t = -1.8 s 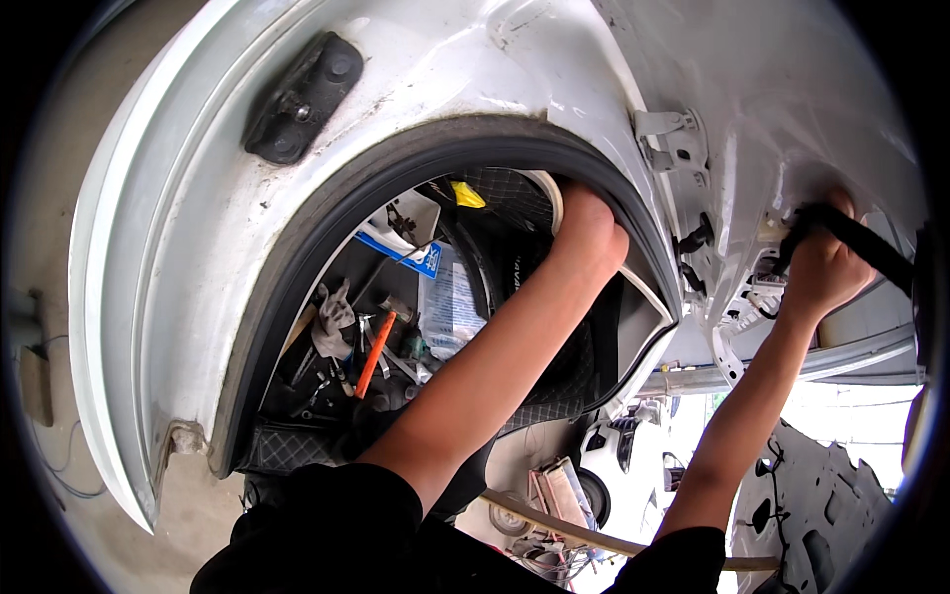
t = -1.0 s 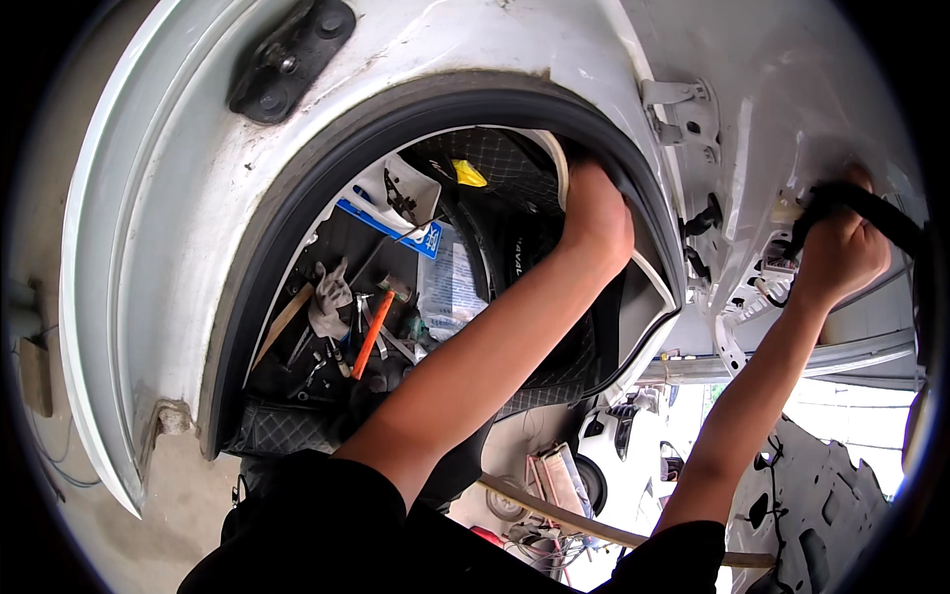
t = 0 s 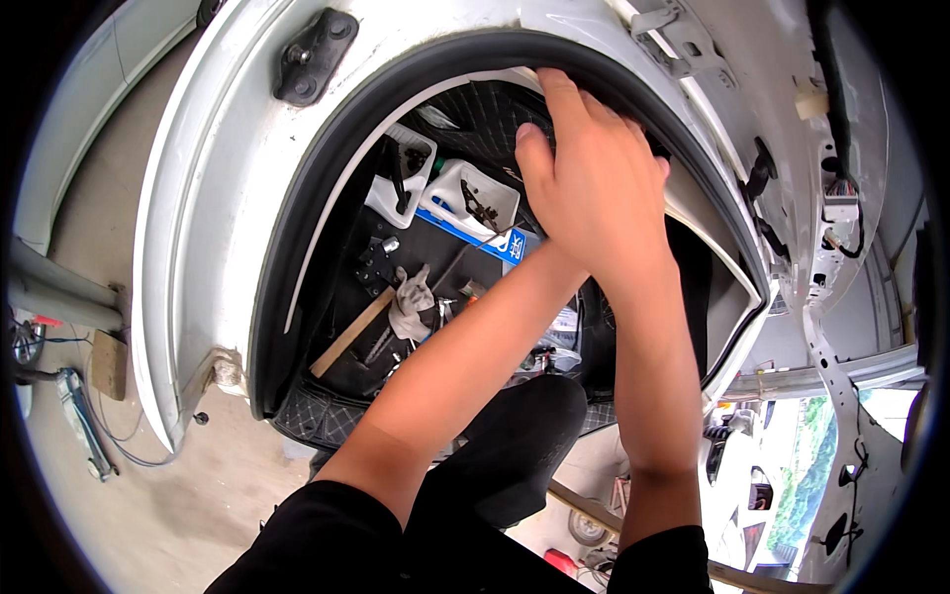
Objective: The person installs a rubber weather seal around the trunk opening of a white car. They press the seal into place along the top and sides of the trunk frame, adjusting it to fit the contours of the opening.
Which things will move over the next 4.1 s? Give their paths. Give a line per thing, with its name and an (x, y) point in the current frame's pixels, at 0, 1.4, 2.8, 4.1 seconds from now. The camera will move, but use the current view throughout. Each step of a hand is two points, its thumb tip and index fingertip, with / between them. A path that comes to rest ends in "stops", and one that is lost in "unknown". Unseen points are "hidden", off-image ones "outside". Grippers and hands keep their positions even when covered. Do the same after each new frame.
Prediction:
beige headliner trim panel: (675, 200) (655, 194) (675, 199) (665, 193)
left hand: (671, 176)/(654, 149) (570, 202)/(582, 170) (527, 175)/(549, 127) (510, 173)/(534, 119)
right hand: (537, 129)/(554, 75) (575, 141)/(572, 128) (572, 118)/(568, 123) (609, 38)/(594, 15)

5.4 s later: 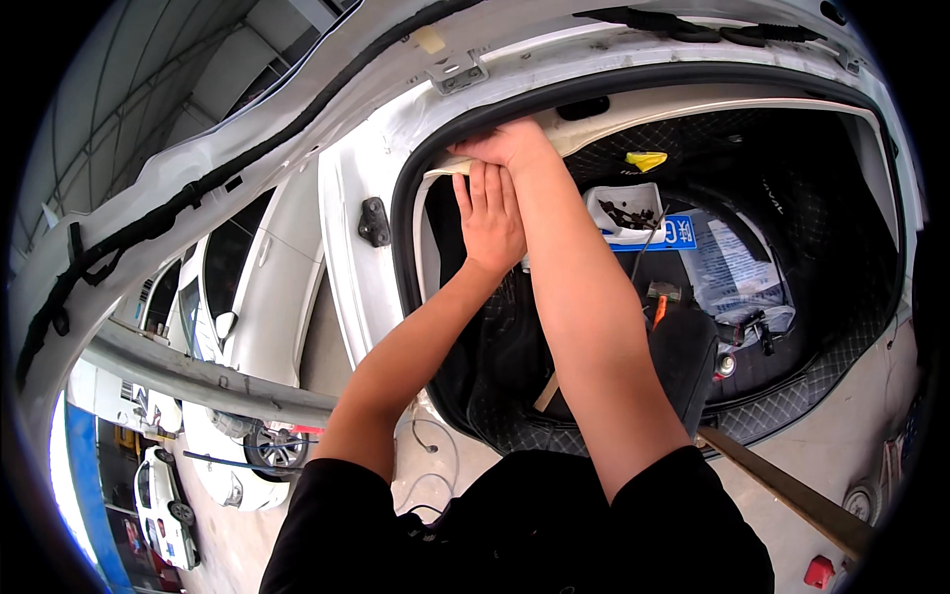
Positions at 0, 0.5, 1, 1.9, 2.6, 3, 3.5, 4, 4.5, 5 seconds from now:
beige headliner trim panel: (638, 108) (637, 108) (659, 95) (675, 92) (644, 104) (637, 109) (639, 107) (632, 114) stops
left hand: (523, 203)/(500, 165) (523, 202)/(500, 165) (499, 204)/(476, 167) (516, 195)/(494, 157) (506, 206)/(491, 167) (519, 207)/(503, 169) stops
right hand: (479, 83)/(458, 85) (478, 82)/(456, 83) (429, 100)/(416, 103) (445, 88)/(433, 95) (470, 99)/(452, 105) (482, 91)/(458, 96) (488, 84)/(463, 89) stops

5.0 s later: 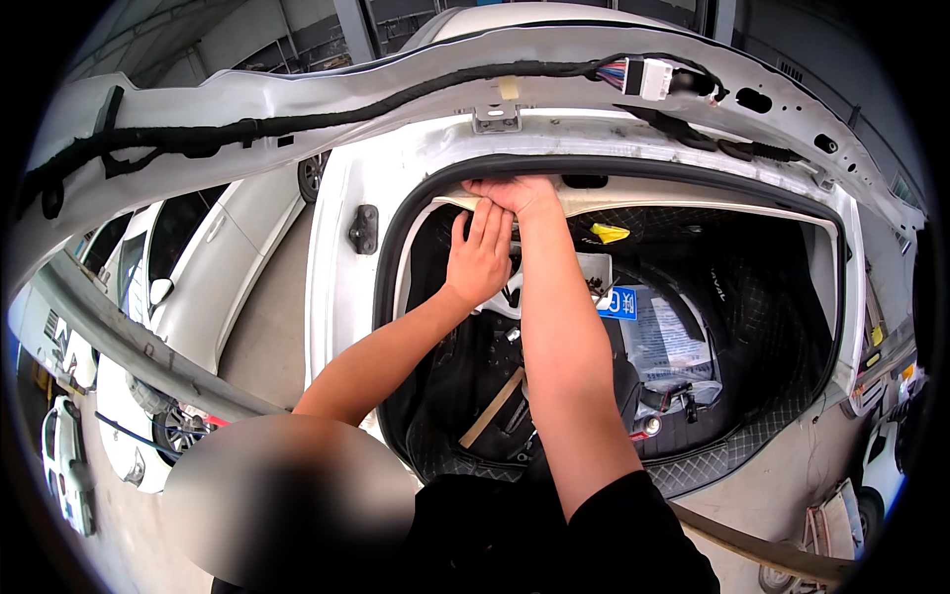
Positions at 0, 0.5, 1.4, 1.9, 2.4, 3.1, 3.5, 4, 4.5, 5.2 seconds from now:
beige headliner trim panel: (623, 192) (624, 192) (665, 199) (665, 199) (665, 199) (665, 199) (665, 199) (665, 199) (665, 199) hidden
left hand: (507, 248)/(507, 212) (505, 251)/(507, 212) (487, 244)/(479, 235) unknown
right hand: (512, 135)/(483, 131) (516, 134)/(483, 130) (501, 272)/(462, 253) (468, 411)/(454, 414) (546, 572)/(544, 568) outside outside outside outside outside

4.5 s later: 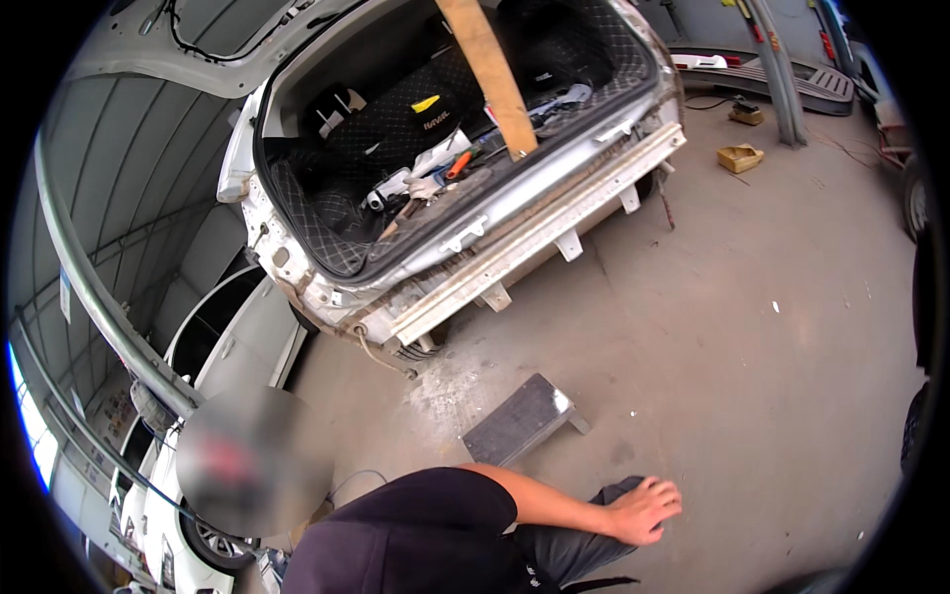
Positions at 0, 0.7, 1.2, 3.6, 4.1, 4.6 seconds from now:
left hand: (657, 530)/(673, 515) (450, 454)/(460, 447) (255, 247)/(259, 243) (291, 85)/(291, 75) unknown
right hand: outside/(758, 593) (672, 546)/(665, 546) (334, 155)/(333, 159) (313, 53)/(316, 55) unknown

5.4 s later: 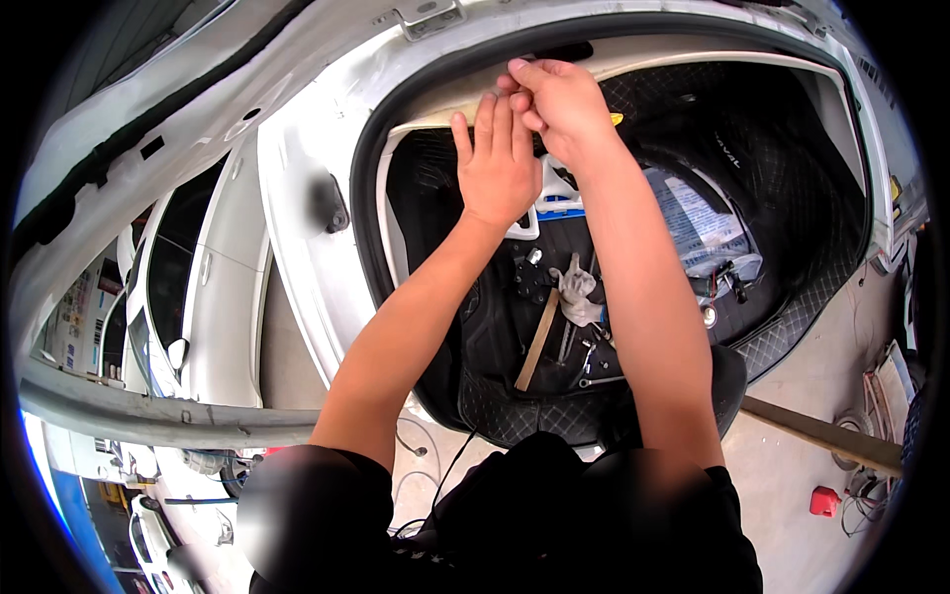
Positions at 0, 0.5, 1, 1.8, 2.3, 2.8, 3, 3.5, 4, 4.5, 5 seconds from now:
beige headliner trim panel: (623, 56) (636, 55) (629, 54) (603, 70) (602, 80) (606, 82) (600, 84) (610, 78) (593, 86) (599, 85) (604, 81)
left hand: (526, 147)/(517, 108) (534, 151)/(511, 107) (518, 153)/(498, 113) (508, 158)/(501, 122) (527, 163)/(509, 130) (519, 165)/(501, 135) (516, 167)/(498, 138) (519, 158)/(496, 127) (494, 184)/(487, 195) (491, 185)/(480, 190) (509, 180)/(500, 188)
right hand: (513, 69)/(502, 78) (457, 47)/(445, 51) (445, 28)/(428, 32) (456, 38)/(430, 41) (463, 47)/(441, 43) (455, 47)/(434, 46) (455, 47)/(430, 47) (452, 47)/(427, 44) (450, 46)/(427, 46) (446, 47)/(424, 47) (456, 42)/(428, 40)

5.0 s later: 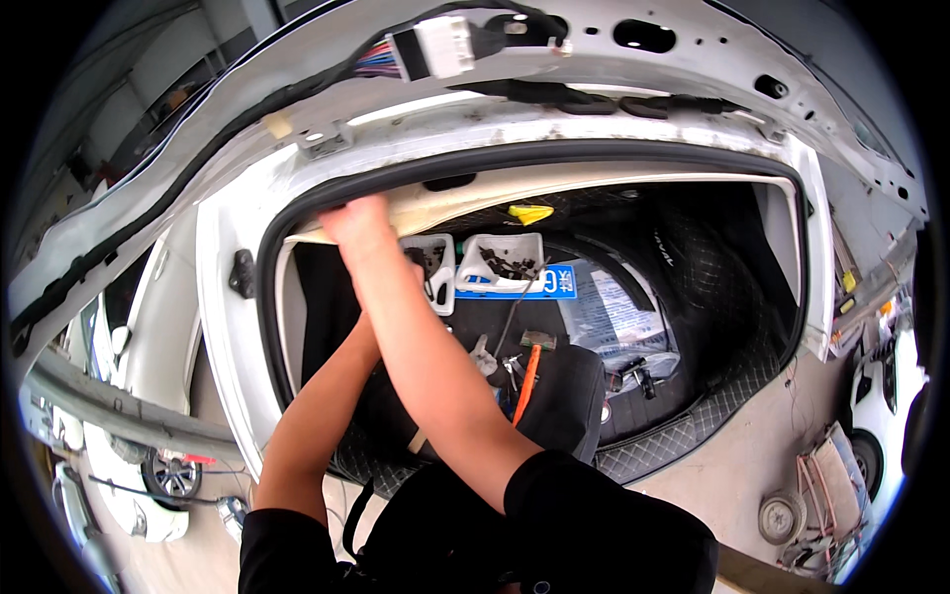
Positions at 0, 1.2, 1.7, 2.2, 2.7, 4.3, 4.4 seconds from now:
beige headliner trim panel: (520, 183) (509, 191) (513, 183) (509, 183) (511, 184) (509, 191) (503, 197)
left hand: (409, 271)/(400, 277) (409, 265)/(395, 235) (399, 265)/(392, 248) (397, 260)/(386, 275) (397, 263)/(381, 258) (403, 270)/(376, 236) (404, 264)/(385, 244)
right hand: (362, 148)/(341, 141) (361, 151)/(346, 144) (353, 157)/(336, 149) (343, 154)/(329, 150) (336, 158)/(324, 153) (346, 151)/(332, 143) (350, 154)/(335, 146)

